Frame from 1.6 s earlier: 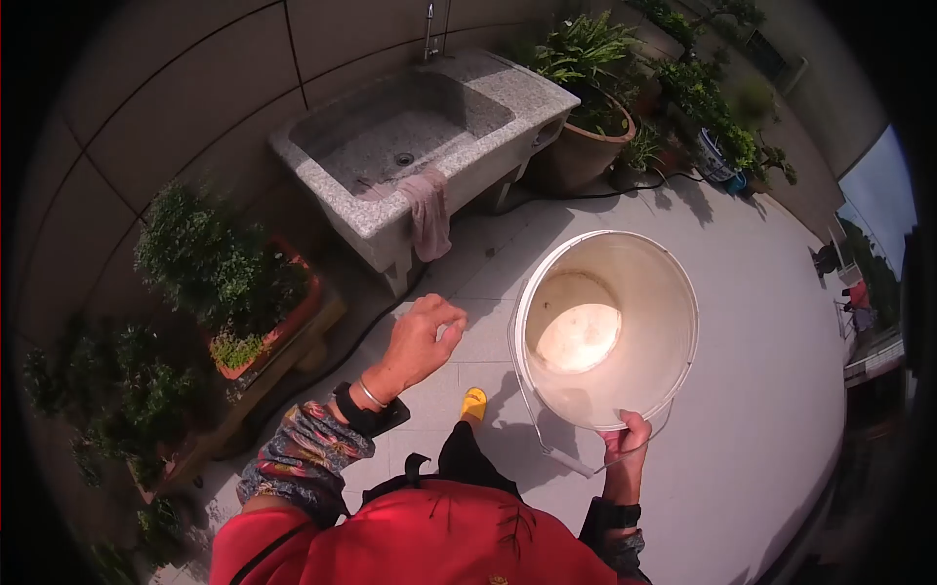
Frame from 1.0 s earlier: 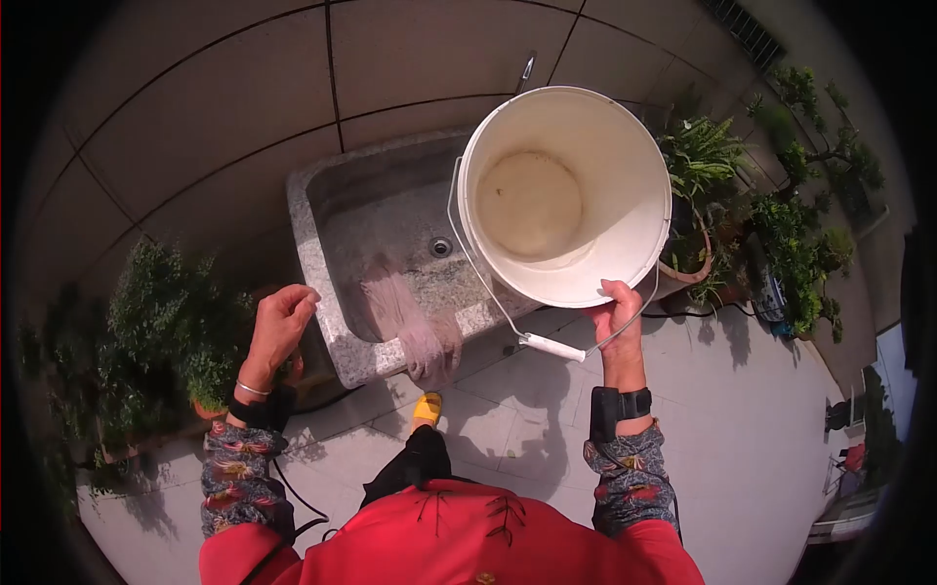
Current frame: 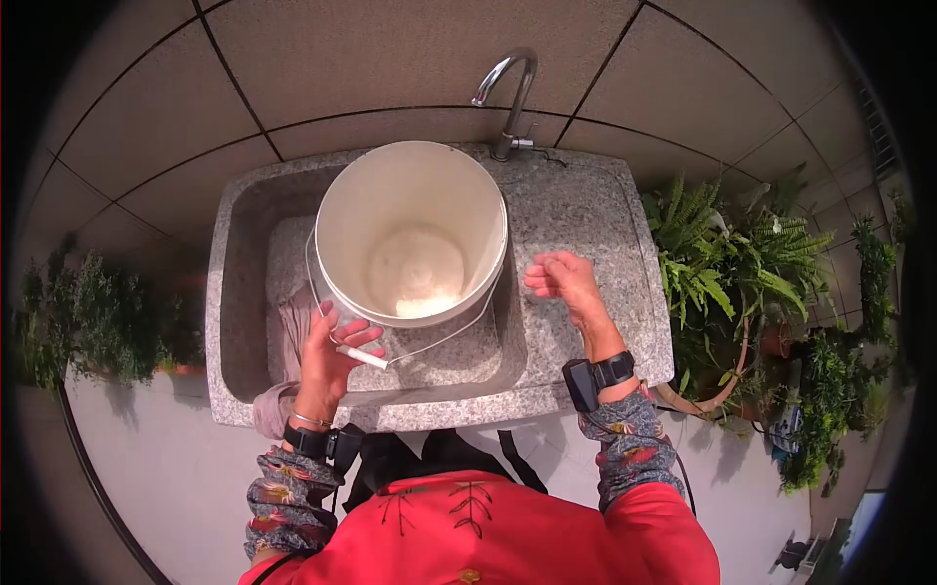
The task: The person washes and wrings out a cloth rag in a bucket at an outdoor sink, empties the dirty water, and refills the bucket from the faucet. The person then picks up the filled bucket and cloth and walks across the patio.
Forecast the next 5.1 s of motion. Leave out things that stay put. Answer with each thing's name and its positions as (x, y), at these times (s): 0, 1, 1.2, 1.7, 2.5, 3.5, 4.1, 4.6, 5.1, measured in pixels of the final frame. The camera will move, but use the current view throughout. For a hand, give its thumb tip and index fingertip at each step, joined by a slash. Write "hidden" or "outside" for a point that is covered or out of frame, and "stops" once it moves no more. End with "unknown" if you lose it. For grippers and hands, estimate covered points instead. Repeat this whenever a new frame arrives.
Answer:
mauve cloth rag: (291, 355) (291, 355) (302, 348) (267, 373) (361, 169) (411, 179) (438, 189) stops
left hand: (335, 310)/(331, 301) (326, 319)/(303, 306) (307, 399)/(284, 378) (206, 364)/(214, 366) (288, 46)/(307, 52) (363, 104)/(371, 105) (392, 125)/(396, 126) (411, 146)/(449, 166) (419, 143)/(438, 157)
right hand: (545, 263)/(536, 260) (550, 181)/(530, 161) (537, 204)/(534, 181) (487, 152)/(479, 140) (414, 158)/(408, 152) (440, 171)/(438, 153) (479, 155)/(472, 151) (435, 147)/(428, 147) (460, 138)/(470, 138)

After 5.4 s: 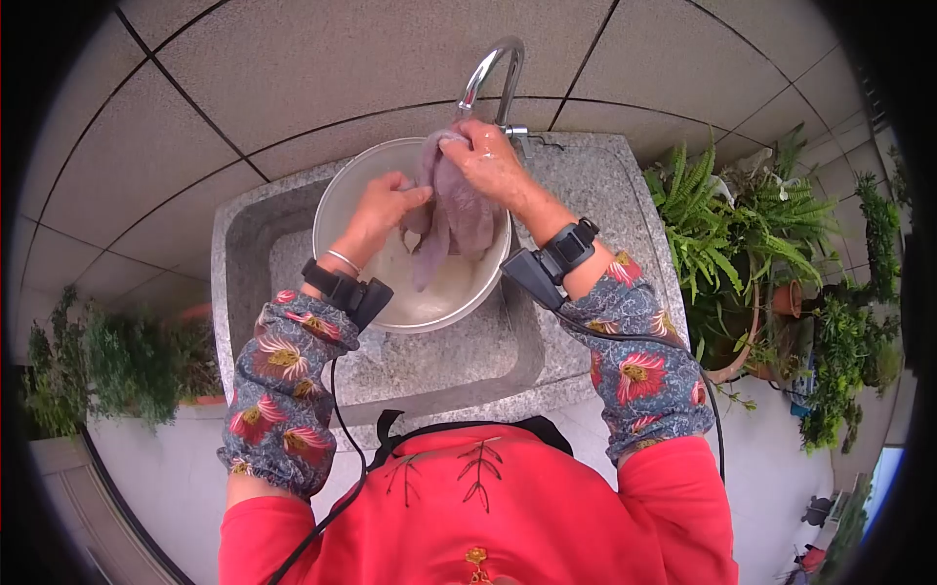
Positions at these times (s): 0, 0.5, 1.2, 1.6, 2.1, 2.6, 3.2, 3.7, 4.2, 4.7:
mauve cloth rag: (452, 208) (431, 196) (448, 195) (441, 176) (451, 182) (403, 188) (422, 206) (439, 196) (397, 208) (415, 203)
left hand: (429, 189)/(419, 197) (382, 127)/(373, 122) (407, 176)/(418, 159) (394, 141)/(407, 138) (389, 159)/(370, 160) (391, 171)/(414, 171) (411, 163)/(415, 147) (406, 153)/(409, 135) (393, 178)/(417, 177) (399, 152)/(382, 142)
right hand: (448, 143)/(457, 128) (478, 151)/(476, 150) (491, 132)/(493, 130) (482, 143)/(490, 114) (460, 137)/(456, 142) (405, 175)/(408, 191) (456, 198)/(464, 173) (452, 154)/(446, 148) (414, 178)/(414, 183) (482, 182)/(482, 173)

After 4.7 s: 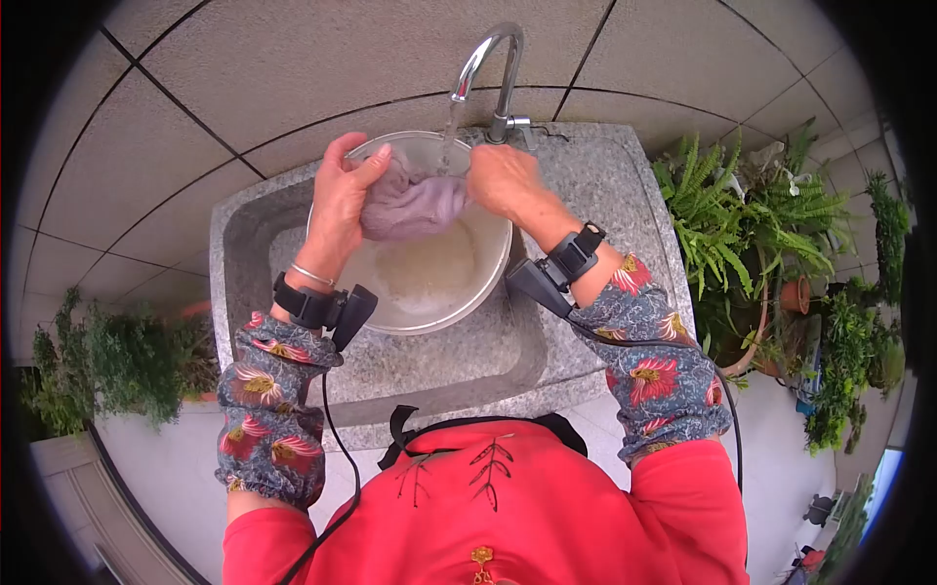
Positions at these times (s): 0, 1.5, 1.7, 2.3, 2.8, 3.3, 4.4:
mauve cloth rag: (408, 202) (418, 209) (393, 181) (448, 181) (430, 200) (417, 180) (427, 209)
left hand: (389, 150)/(373, 139) (392, 140)/(413, 124) (364, 115)/(377, 90) (417, 198)/(409, 145) (422, 168)/(426, 158) (387, 136)/(387, 130) (411, 186)/(432, 178)
right hand: (480, 178)/(480, 168) (444, 234)/(439, 201) (413, 241)/(414, 205) (442, 136)/(432, 133) (450, 162)/(462, 146) (434, 188)/(434, 157) (426, 164)/(438, 163)

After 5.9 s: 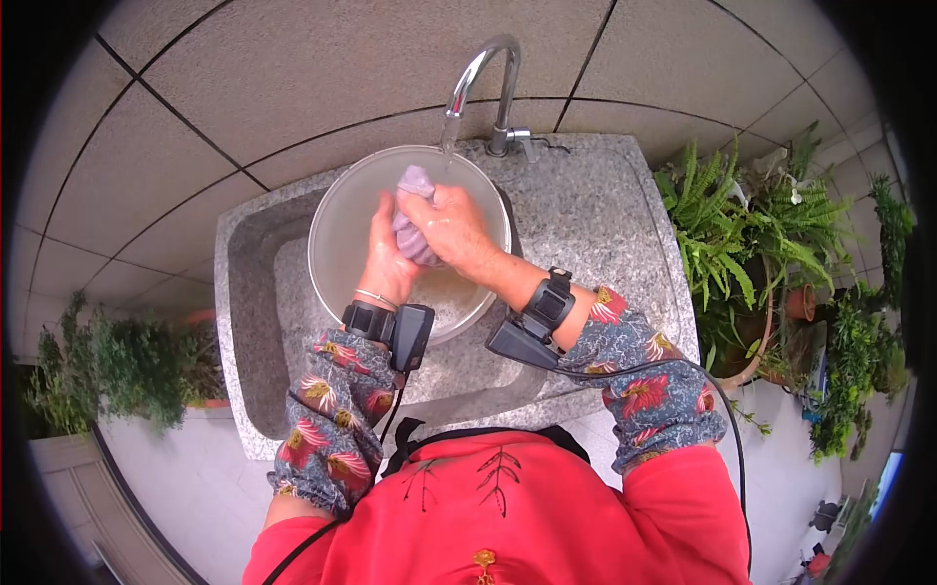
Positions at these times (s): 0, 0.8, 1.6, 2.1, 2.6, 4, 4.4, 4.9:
mauve cloth rag: (414, 216) (412, 214) (406, 223) (428, 195) (456, 218) (407, 204) (417, 225) (417, 199)
left hand: (385, 188)/(425, 191) (394, 206)/(376, 187) (385, 170)/(399, 162) (364, 182)/(370, 170) (421, 201)/(429, 189) (415, 182)/(435, 179) (399, 198)/(420, 189) (362, 191)/(384, 217)
right hand: (403, 197)/(409, 213) (430, 189)/(433, 191) (450, 216)/(453, 192) (457, 153)/(460, 174) (453, 150)/(444, 162) (394, 180)/(407, 216) (400, 182)/(428, 202) (408, 156)/(411, 156)

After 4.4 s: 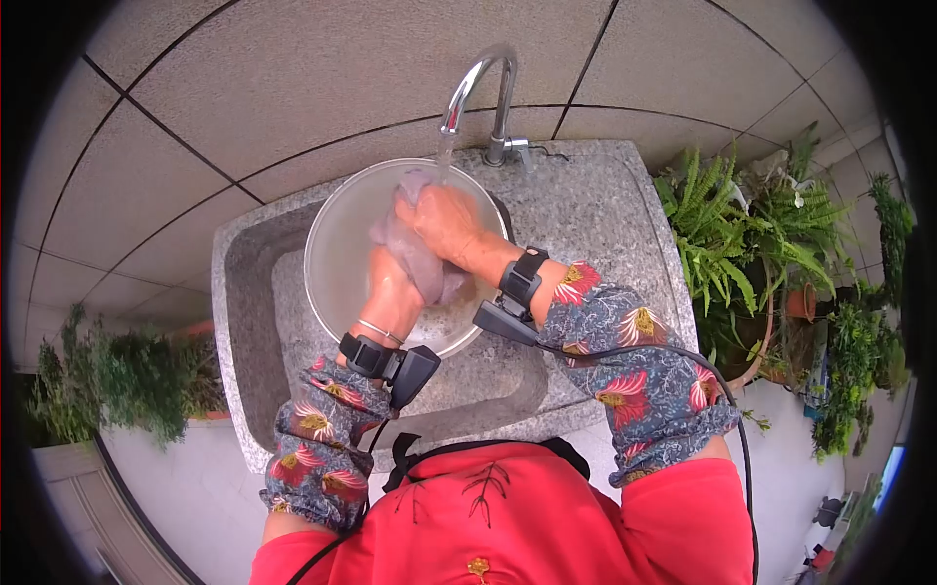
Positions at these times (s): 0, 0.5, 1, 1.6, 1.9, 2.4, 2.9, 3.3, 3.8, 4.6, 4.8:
mauve cloth rag: (414, 243) (413, 217) (401, 236) (399, 253) (426, 263) (410, 239) (387, 266) (407, 232) (415, 195) (414, 265) (409, 249)
left hand: (395, 216)/(417, 205) (357, 210)/(381, 234) (396, 237)/(410, 228) (380, 222)/(373, 195) (399, 221)/(412, 196) (390, 229)/(432, 241) (377, 237)/(391, 233) (380, 214)/(387, 218) (296, 117)/(325, 139) (410, 242)/(408, 241) (377, 175)/(385, 183)
right hand: (395, 201)/(424, 219) (403, 174)/(406, 172) (390, 235)/(406, 241) (421, 296)/(430, 275) (459, 189)/(427, 204) (399, 205)/(416, 207) (390, 227)/(401, 235) (443, 197)/(454, 198) (484, 62)/(470, 94) (451, 242)/(457, 240) (474, 244)/(476, 242)

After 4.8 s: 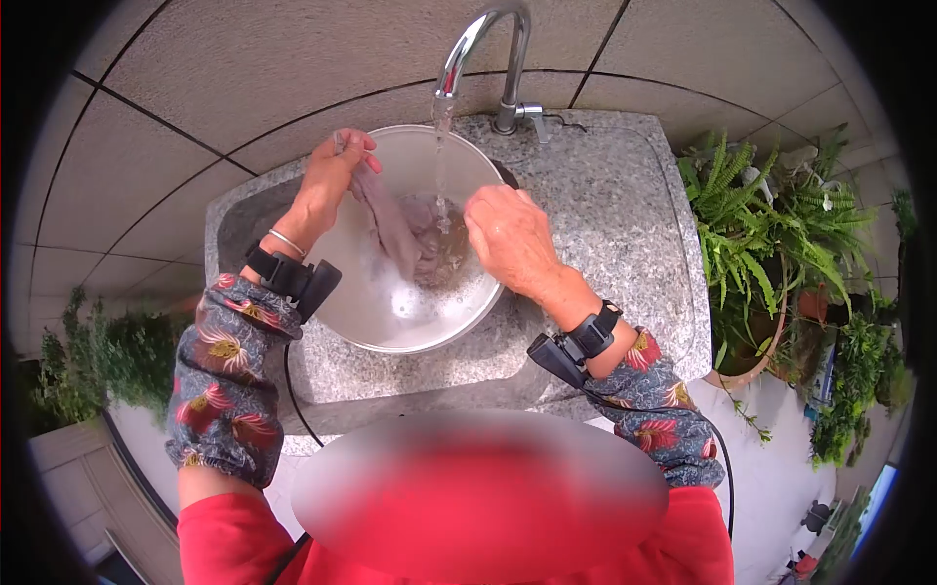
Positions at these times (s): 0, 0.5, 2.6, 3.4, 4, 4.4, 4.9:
mauve cloth rag: (403, 227) (411, 227) (282, 109) (423, 179) (439, 190) (456, 194) (437, 212)
left hand: (367, 145)/(377, 154) (399, 272)/(420, 264) unknown
right hand: (475, 224)/(478, 221) (479, 227)/(480, 221) (397, 182)/(411, 158) (430, 151)/(431, 121) (454, 196)/(434, 123) (470, 163)/(464, 130) (450, 247)/(409, 196)

